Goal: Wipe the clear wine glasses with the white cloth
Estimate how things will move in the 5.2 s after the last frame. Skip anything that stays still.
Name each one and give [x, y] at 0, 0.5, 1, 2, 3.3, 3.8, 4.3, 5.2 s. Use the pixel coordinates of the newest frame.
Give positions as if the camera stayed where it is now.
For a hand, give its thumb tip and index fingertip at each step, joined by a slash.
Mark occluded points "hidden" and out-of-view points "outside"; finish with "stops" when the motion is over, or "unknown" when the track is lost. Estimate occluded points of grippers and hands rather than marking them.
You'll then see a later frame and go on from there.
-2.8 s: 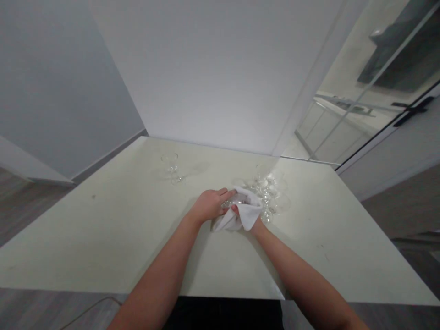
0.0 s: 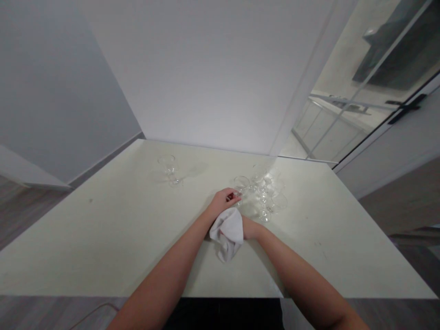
white cloth: hidden hidden [228, 232] [239, 212] hidden [230, 217] [234, 221] [230, 221]
clear wine glass: [168, 169] [168, 169] [168, 169] [228, 202] [219, 202] [227, 204] [229, 204] [231, 194]
left hand: [240, 199]/[239, 197] [239, 205]/[244, 205] [230, 194]/[237, 186] [226, 211]/[233, 189] [208, 179]/[205, 193] [215, 183]/[213, 195] [215, 184]/[215, 197] [210, 182]/[210, 193]

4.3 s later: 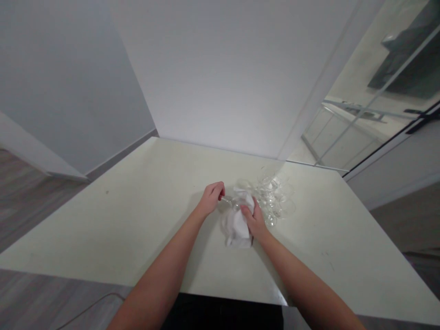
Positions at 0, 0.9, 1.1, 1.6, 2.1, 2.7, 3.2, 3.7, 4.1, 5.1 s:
white cloth: [239, 222] [236, 222] [238, 228] [238, 229] [238, 235] [238, 236] [233, 220] [237, 217] [230, 228] [234, 246]
clear wine glass: [236, 205] [238, 195] [236, 206] [237, 209] [234, 211] [235, 209] [245, 206] [248, 199] [237, 202] [233, 194]
left hand: [223, 184]/[222, 197] [218, 182]/[218, 193] [221, 182]/[219, 194] [224, 188]/[220, 201] [224, 189]/[220, 201] [226, 187]/[223, 197] [231, 191]/[227, 199] [236, 202]/[231, 206] [244, 215]/[244, 200] [245, 203]/[237, 182]
right hand: [241, 207]/[241, 198] [255, 204]/[245, 194] [256, 200]/[236, 200] [235, 214]/[236, 205] [234, 217]/[235, 216] [236, 215]/[236, 212] [235, 216]/[240, 200] [241, 207]/[239, 205] [231, 217]/[226, 215] [226, 241]/[227, 237]

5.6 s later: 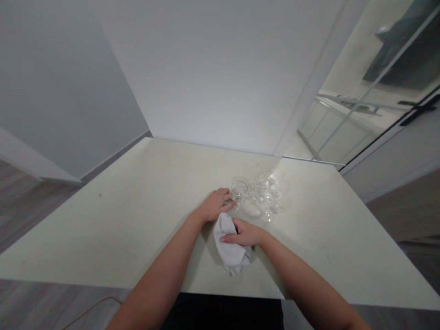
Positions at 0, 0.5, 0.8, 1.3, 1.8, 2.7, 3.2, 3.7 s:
clear wine glass: [239, 192] [248, 201] [251, 204] [257, 205] stops
left hand: [237, 208]/[236, 202] [238, 214]/[238, 210] [241, 218]/[244, 212] [244, 215]/[252, 205] [229, 197]/[226, 185] stops

